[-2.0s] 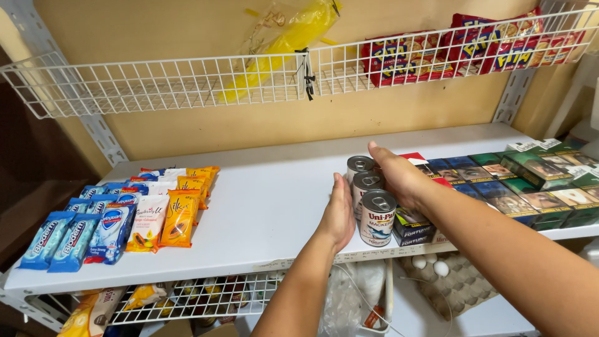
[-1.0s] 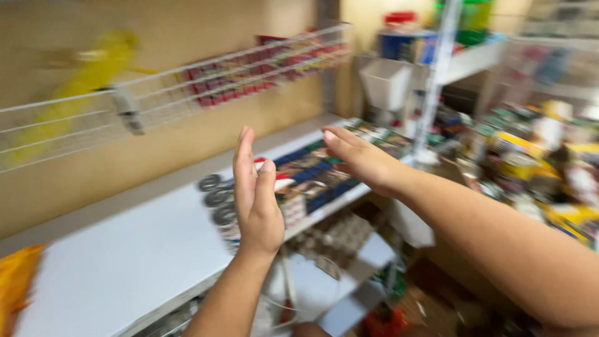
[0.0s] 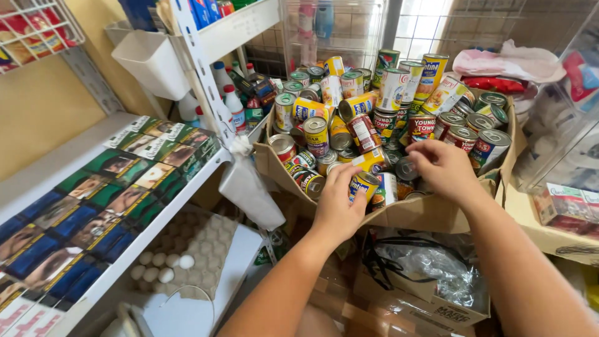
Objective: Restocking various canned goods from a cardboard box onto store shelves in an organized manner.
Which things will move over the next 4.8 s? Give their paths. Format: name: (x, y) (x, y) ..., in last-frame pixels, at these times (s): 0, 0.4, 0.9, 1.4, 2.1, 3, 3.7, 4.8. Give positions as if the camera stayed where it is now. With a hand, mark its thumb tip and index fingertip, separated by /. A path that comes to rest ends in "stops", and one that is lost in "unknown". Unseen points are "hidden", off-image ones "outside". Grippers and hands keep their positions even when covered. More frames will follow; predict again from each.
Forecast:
555 tuna afritada can: (385, 190) (385, 185) (386, 187) (401, 164) (368, 202) (350, 231) (242, 273) outside
yellow-labelled can: (363, 187) (366, 185) (366, 185) (368, 186) (371, 204) stops
left hand: (363, 192)/(359, 169) (372, 202)/(367, 178) (368, 201)/(362, 180) (372, 200)/(363, 175) (355, 226)/(356, 208) (324, 243)/(360, 243) (274, 288)/(247, 266) outside
right hand: (411, 159)/(410, 153) (387, 187)/(395, 167) (390, 187)/(397, 174) (400, 163)/(419, 160) (421, 203)/(395, 185) (383, 225)/(347, 210) (273, 272)/(274, 230) (174, 309)/(157, 299)

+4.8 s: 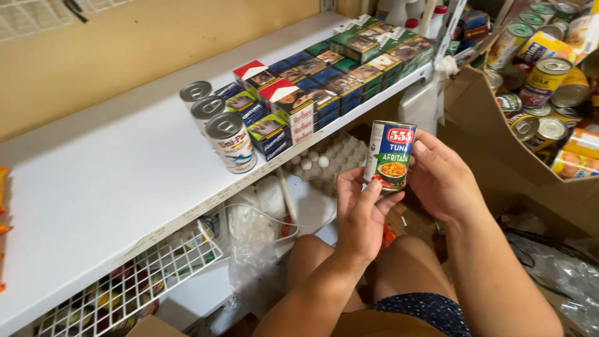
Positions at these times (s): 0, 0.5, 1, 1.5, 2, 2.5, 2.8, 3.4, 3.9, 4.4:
555 tuna afritada can: (390, 155) (358, 167) (306, 128) (163, 9) (150, 39) (172, 82) (182, 86) stops
left hand: (372, 181)/(366, 169) (346, 191)/(340, 177) (296, 162)/(280, 137) (170, 59)/(161, 38) (140, 71)/(158, 64) (152, 74)/(186, 77) (157, 76)/(190, 79) (159, 75)/(190, 81) stops
right hand: (423, 144)/(401, 136) (388, 150)/(369, 121) (335, 96)/(313, 66) (218, 40)/outside (178, 54)/(166, 12) (187, 81)/(173, 68) (201, 78)/(182, 74) (197, 74)/(181, 71) (198, 76)/(187, 69) (196, 76)/(188, 67)

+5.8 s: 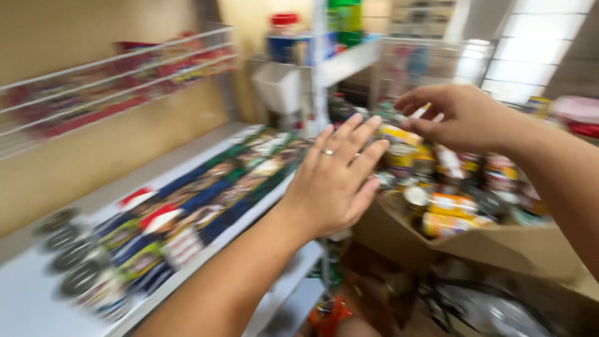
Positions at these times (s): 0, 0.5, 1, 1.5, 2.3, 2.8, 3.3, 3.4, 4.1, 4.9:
555 tuna afritada can: hidden (594, 190) (591, 188) outside (429, 218) (420, 238) (409, 236) (403, 237) (406, 246) (384, 246)
left hand: (381, 185)/(387, 142) (534, 194)/(542, 159) (579, 210)/(588, 180) (580, 200)/(581, 152) (432, 250)/(410, 222) (398, 252)/(412, 241) (379, 247)/(406, 248) (374, 245)/(406, 252) (380, 256)/(407, 261) (360, 252)/(396, 270)
right hand: (406, 126)/(398, 106) (580, 157)/(576, 147) (586, 196)/(594, 163) (596, 157)/outside (454, 223)/(440, 199) (441, 243)/(409, 223) (417, 243)/(409, 217) (418, 245)/(404, 214) (436, 225)/(412, 219) (417, 227)/(398, 222)

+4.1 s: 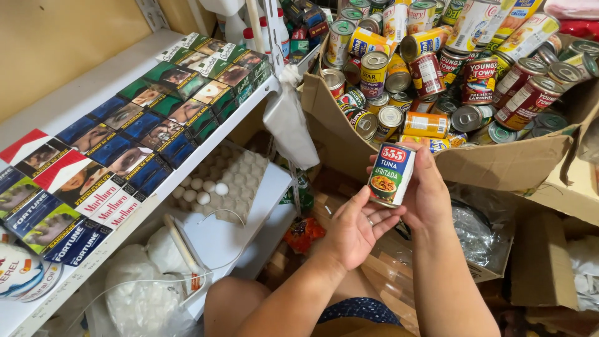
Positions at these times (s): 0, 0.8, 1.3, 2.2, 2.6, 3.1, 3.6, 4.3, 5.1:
555 tuna afritada can: (391, 175) (366, 176) (327, 188) (46, 274) outside outside outside outside outside
left hand: (362, 188)/(390, 190) (338, 185)/(377, 200) (300, 201)/(344, 211) (17, 300)/(121, 278) outside outside outside outside outside
right hand: (426, 149)/(398, 145) (404, 154)/(382, 149) (353, 169)/(340, 153) (41, 240)/(16, 204) outside outside outside outside outside

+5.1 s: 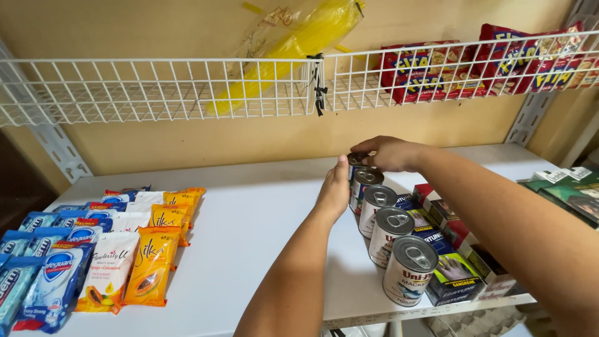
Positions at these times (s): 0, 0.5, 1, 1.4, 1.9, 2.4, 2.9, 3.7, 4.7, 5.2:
left hand: (342, 156)/(353, 163) (342, 156)/(346, 159) (327, 153)/(331, 152) (326, 155)/(331, 154) (346, 155)/(332, 136) outside/(598, 123) unknown
right hand: (365, 163)/(352, 152) (364, 163)/(352, 152) (355, 181)/(366, 153) (363, 192)/(376, 160) (374, 211)/(385, 171) (556, 234)/(565, 156) unknown

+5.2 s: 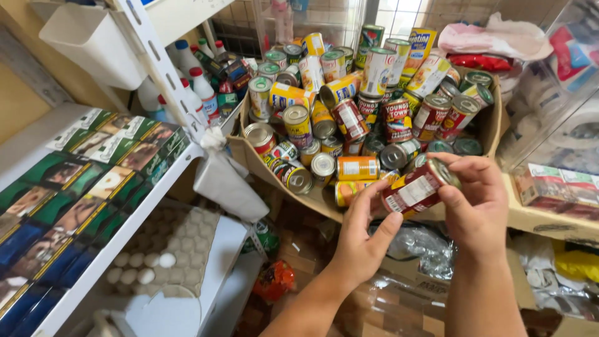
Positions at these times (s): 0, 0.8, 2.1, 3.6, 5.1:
red Young's Town sardines can: (418, 188) (367, 229) (335, 229) outside outside
left hand: (399, 217)/(387, 184) (340, 245)/(355, 233) (302, 241)/(342, 243) outside outside
right hand: (446, 187)/(458, 170) (401, 223)/(392, 188) (340, 257)/(337, 214) outside outside

